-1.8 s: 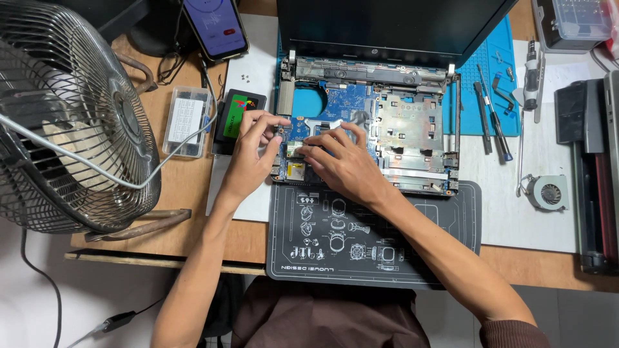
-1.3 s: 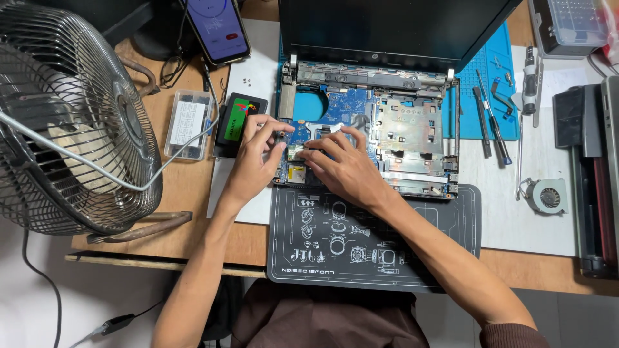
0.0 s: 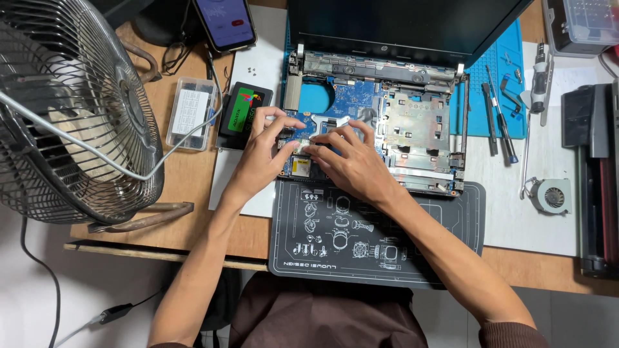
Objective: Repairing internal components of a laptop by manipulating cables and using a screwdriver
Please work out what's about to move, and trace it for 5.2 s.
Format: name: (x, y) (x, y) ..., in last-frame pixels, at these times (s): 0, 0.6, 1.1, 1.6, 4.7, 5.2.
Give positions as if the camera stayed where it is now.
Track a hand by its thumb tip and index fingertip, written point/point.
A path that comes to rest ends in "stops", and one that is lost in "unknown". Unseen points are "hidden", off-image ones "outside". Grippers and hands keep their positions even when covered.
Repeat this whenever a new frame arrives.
right hand: (315, 156)/(309, 151) (304, 173)/(304, 152) (298, 184)/(299, 156) (304, 182)/(299, 160) unknown

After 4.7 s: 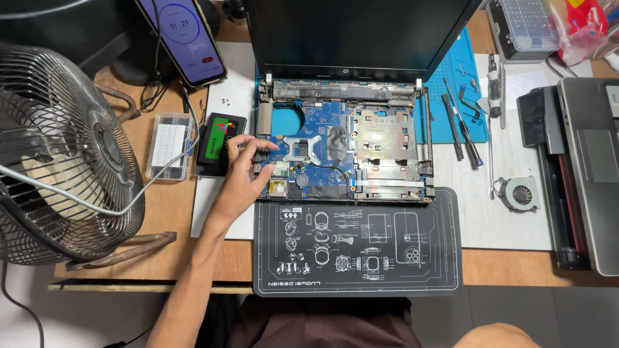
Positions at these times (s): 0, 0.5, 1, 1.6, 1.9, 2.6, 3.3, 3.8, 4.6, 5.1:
black screwdriver with blue cap: (462, 126) (462, 126) (462, 126) (463, 126) (484, 119) (352, 143) (352, 147) (350, 146) (359, 139) (356, 138)
left hand: (270, 168)/(276, 150) (272, 169)/(277, 153) (271, 166)/(275, 151) (311, 142)/(307, 135) (321, 140)/(321, 136) (325, 150)/(331, 137) (323, 151)/(329, 147) (317, 143)/(324, 143) (292, 122)/(295, 123) (293, 122)/(294, 124)

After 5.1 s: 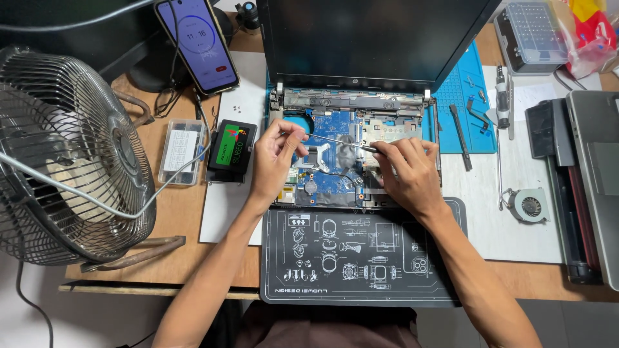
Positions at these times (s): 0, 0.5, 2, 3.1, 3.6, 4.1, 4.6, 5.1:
black screwdriver with blue cap: (364, 147) (365, 144) (372, 143) (378, 131) (382, 132) (311, 159) (282, 161) (253, 162)
left hand: (301, 131)/(303, 133) (242, 125)/(279, 103) (271, 135)/(297, 120) (274, 119)/(286, 107) (286, 136)/(293, 121) (291, 167)/(298, 135) (287, 174)/(295, 135) (286, 175)/(293, 139)
right hand: (378, 152)/(375, 146) (382, 151)/(378, 143) (386, 149)/(381, 141) (396, 139)/(402, 127) (386, 132)/(438, 113) (317, 161)/(338, 147) (283, 166)/(290, 150) (254, 173)/(251, 157)

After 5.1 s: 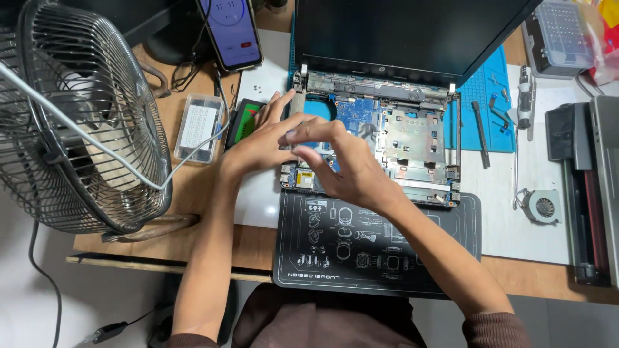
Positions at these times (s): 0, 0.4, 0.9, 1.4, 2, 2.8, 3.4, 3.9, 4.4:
black screwdriver with blue cap: (289, 141) (301, 138) (302, 140) (300, 138) (300, 138) (552, 118) (523, 107) (495, 110) (490, 113)
left hand: (305, 160)/(314, 125) (310, 162)/(310, 121) (304, 162)/(308, 116) (307, 168)/(307, 124) (308, 167)/(305, 127) (313, 155)/(319, 122) (338, 144)/(338, 124) (346, 154)/(345, 134) (347, 152)/(346, 134)
right hand: (288, 153)/(288, 135) (292, 152)/(299, 137) (292, 154)/(300, 139) (291, 156)/(295, 144) (293, 156)/(297, 148) (551, 118)/(559, 122) (519, 112)/(523, 106) (495, 123)/(496, 111) (489, 123)/(493, 115)

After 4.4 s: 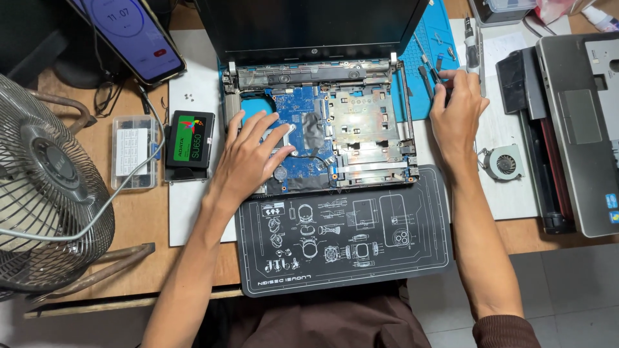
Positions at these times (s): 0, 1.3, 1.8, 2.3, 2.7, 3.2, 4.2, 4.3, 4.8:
black screwdriver with blue cap: (435, 77) (432, 74) (432, 74) (432, 74) (432, 74) (434, 74) (380, 169) (382, 171) (371, 176)
left hand: (292, 148)/(288, 128) (310, 150)/(324, 133) stops
right hand: (439, 87)/(441, 77) (333, 138)/(333, 128) (332, 139)/(333, 127) (333, 136)/(332, 129) (344, 129)/(345, 123) (441, 86)/(444, 75) (383, 178)/(383, 174) (382, 180)/(382, 176) (376, 185)/(373, 182)

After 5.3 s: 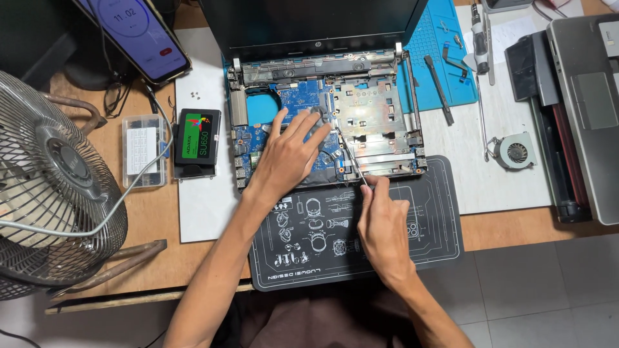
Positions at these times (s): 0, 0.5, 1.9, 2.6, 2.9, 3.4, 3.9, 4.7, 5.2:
black screwdriver with blue cap: (364, 181) (359, 178) (362, 178) (364, 179) (363, 180) (442, 164) (448, 57) (452, 54) (453, 54)
left hand: (314, 145)/(331, 129) (313, 145)/(331, 129) (318, 141)/(340, 125) (322, 132)/(340, 123) (322, 135)/(337, 122) (319, 141)/(331, 122) (317, 146)/(330, 123) (307, 144)/(333, 126) (306, 143)/(332, 125)
right hand: (364, 190)/(364, 184) (361, 191)/(360, 183) (365, 190)/(363, 179) (370, 188)/(365, 179) (368, 193)/(363, 184) (437, 169)/(436, 159) (453, 64)/(454, 59) (450, 65)/(455, 57) (460, 58)/(459, 53)

